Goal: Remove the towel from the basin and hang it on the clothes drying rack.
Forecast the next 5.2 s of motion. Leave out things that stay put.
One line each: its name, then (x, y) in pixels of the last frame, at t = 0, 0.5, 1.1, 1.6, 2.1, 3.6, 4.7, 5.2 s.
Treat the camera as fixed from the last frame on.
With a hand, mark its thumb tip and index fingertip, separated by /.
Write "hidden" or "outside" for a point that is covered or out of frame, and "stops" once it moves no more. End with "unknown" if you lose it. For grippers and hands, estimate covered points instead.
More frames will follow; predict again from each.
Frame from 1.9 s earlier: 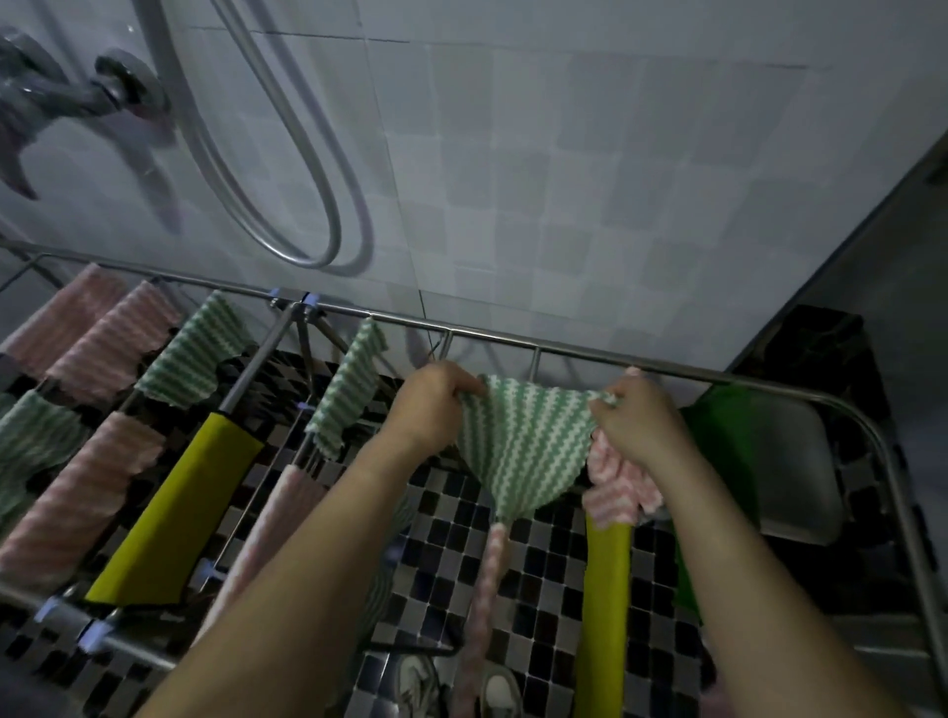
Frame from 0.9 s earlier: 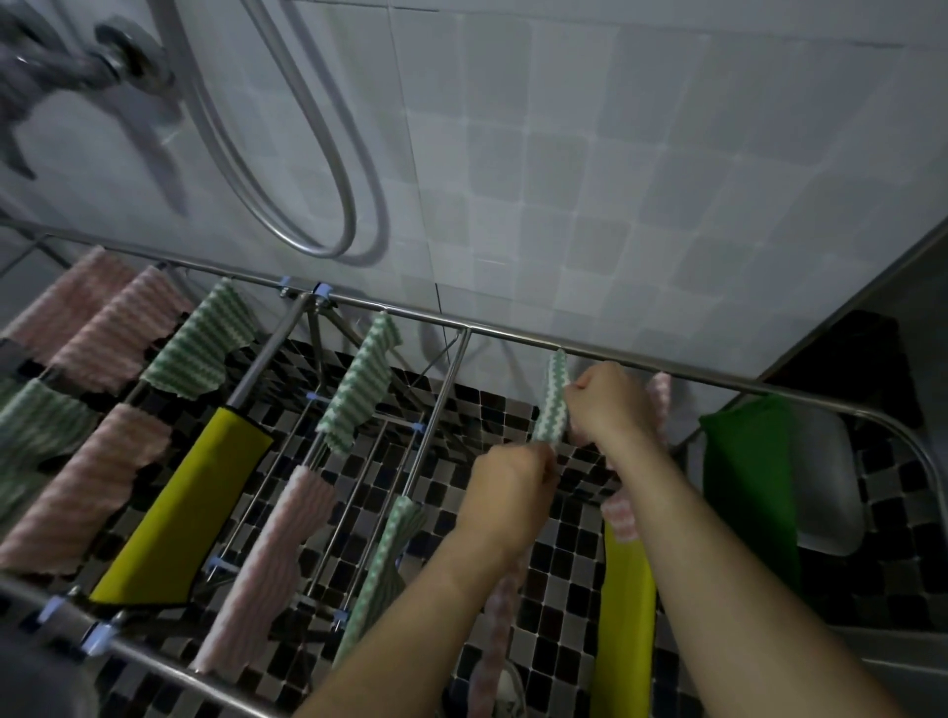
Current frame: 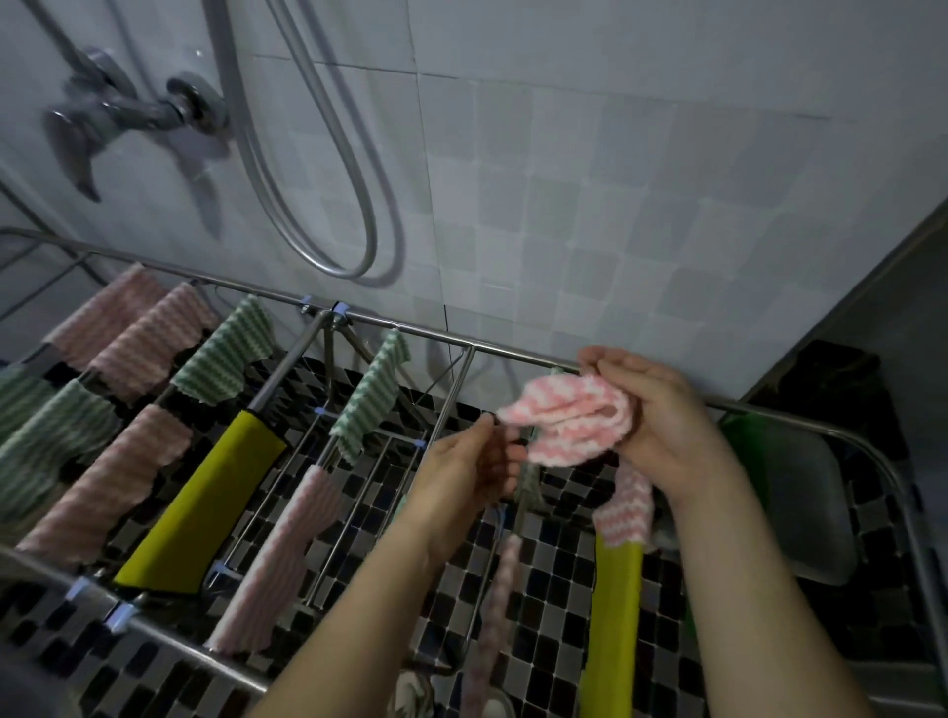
pink and white striped towel: (570, 417) (500, 445) (471, 475) (435, 427) (457, 411) (449, 412) (456, 397) (451, 413)
left hand: (495, 420)/(525, 441) (472, 418)/(496, 423) (469, 416)/(477, 398) (431, 411)/(422, 371) (414, 414)/(414, 393) (427, 460)/(422, 455) (426, 442)/(431, 439) (417, 456)/(424, 440)
right hand: (590, 368)/(579, 355) (532, 408)/(512, 364) (473, 422)/(461, 399) (449, 399)/(476, 392) (499, 385)/(508, 380) (457, 366)/(466, 375) (465, 349)/(464, 367) (447, 381)/(453, 384)

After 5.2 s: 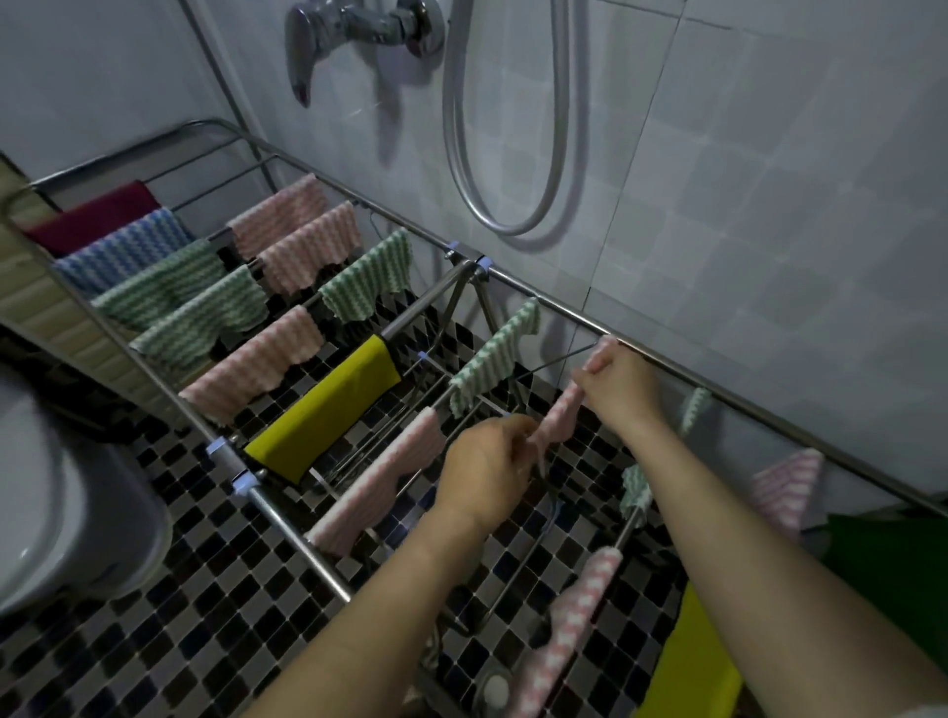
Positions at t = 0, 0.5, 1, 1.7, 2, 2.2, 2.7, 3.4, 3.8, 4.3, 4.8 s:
left hand: (532, 440)/(542, 425) (331, 514)/(333, 505) (228, 551)/(249, 529) outside outside outside outside outside outside outside unknown
right hand: (576, 372)/(581, 377) (418, 429)/(409, 420) (316, 469)/(322, 452) outside outside outside outside outside outside outside unknown

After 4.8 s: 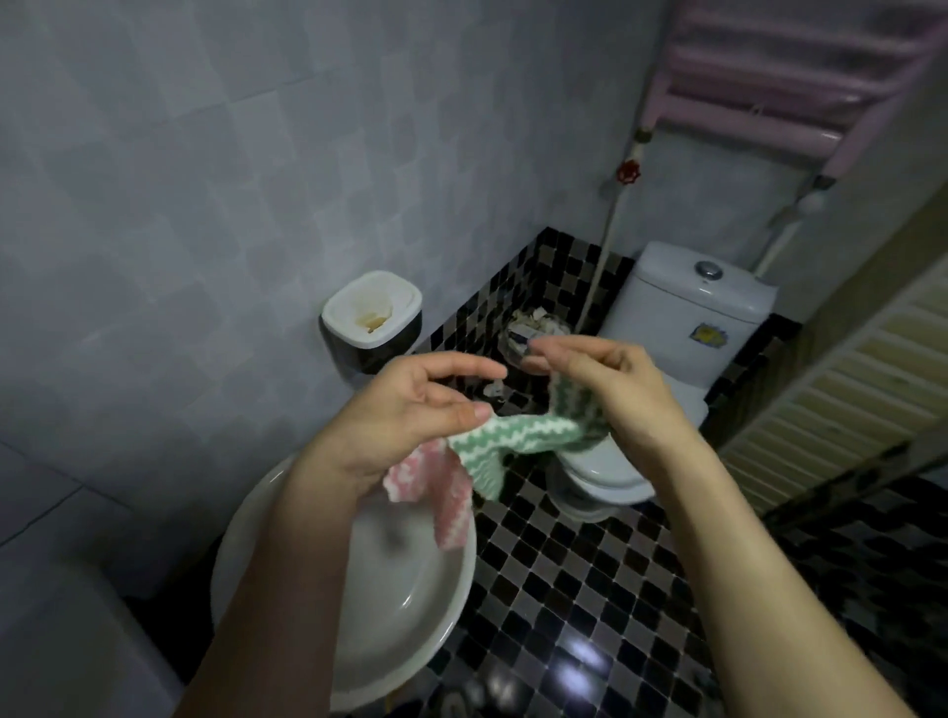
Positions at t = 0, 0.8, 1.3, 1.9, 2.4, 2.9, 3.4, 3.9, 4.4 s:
green and white striped towel: (530, 432) outside outside outside outside outside outside outside outside
pink and white striped towel: (434, 486) outside outside outside outside outside outside outside outside
left hand: (499, 416)/(507, 371) outside outside outside outside outside outside outside outside
right hand: (539, 353)/(524, 347) outside outside outside outside outside outside outside outside

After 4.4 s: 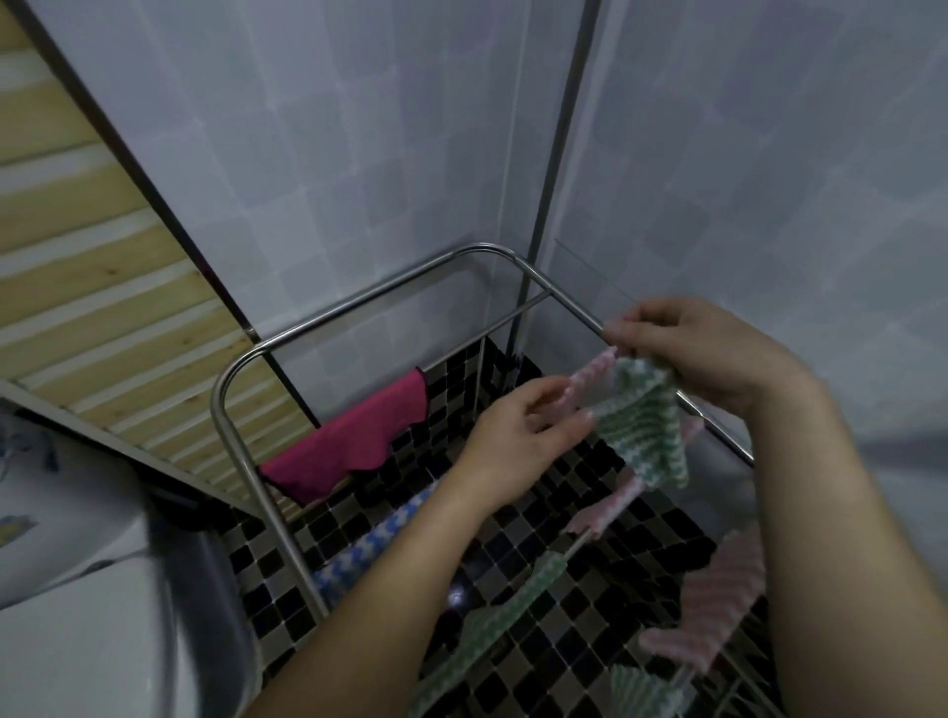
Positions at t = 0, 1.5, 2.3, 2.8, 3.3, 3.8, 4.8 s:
green and white striped towel: (641, 419) (509, 344) (496, 329) (499, 326) (491, 343) stops
left hand: (591, 415)/(581, 381) (465, 320)/(467, 322) (440, 339)/(442, 339) (449, 361)/(451, 352) (417, 512)/(447, 483) (385, 557)/(399, 526) unknown
right hand: (594, 332)/(604, 346) (562, 281)/(561, 297) (519, 316)/(521, 320) (521, 346)/(522, 343) (524, 418)/(527, 423) (520, 436)/(513, 411) unknown

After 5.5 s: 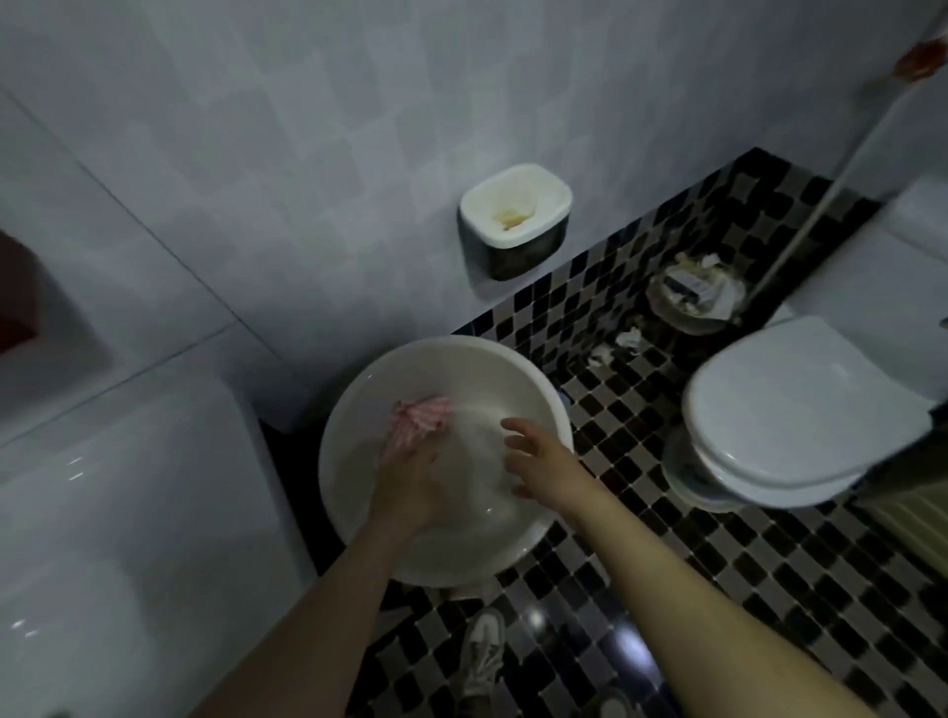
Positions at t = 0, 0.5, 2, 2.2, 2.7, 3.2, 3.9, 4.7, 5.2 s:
pink and white striped towel: (418, 422) (419, 420) outside outside hidden hidden hidden hidden hidden
left hand: (437, 486)/(437, 446) (406, 454)/(406, 446) outside unknown
right hand: (503, 455)/(500, 421) (422, 442)/(432, 407) outside unknown

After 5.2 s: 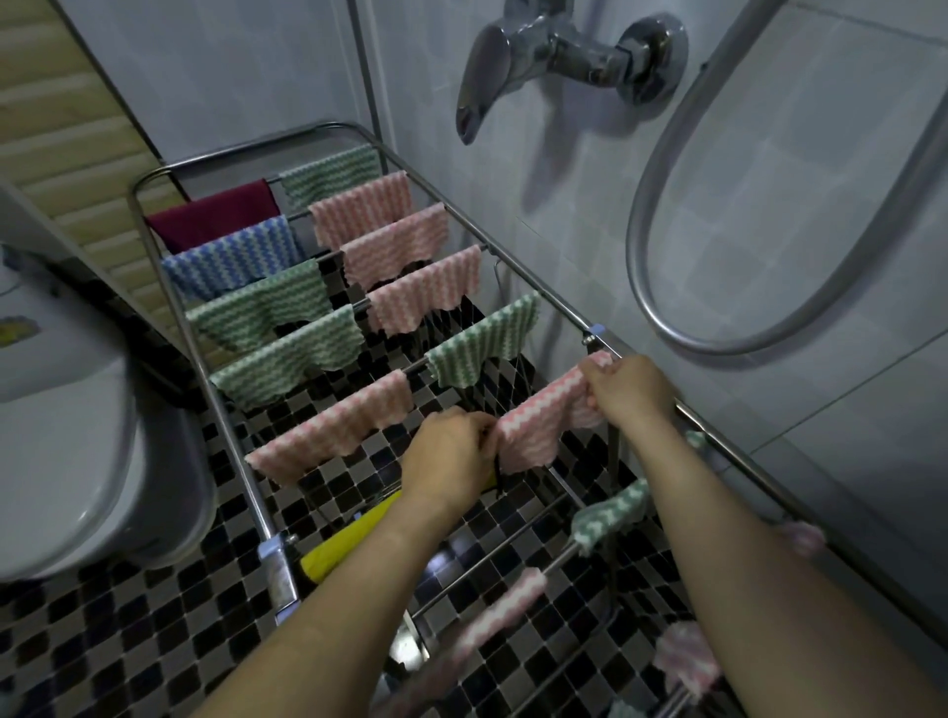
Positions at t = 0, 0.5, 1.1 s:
left hand: (495, 425)/(497, 419) (485, 617)/(479, 566) (420, 689)/(439, 660)
right hand: (587, 358)/(600, 385) (520, 560)/(505, 534) (515, 586)/(509, 590)

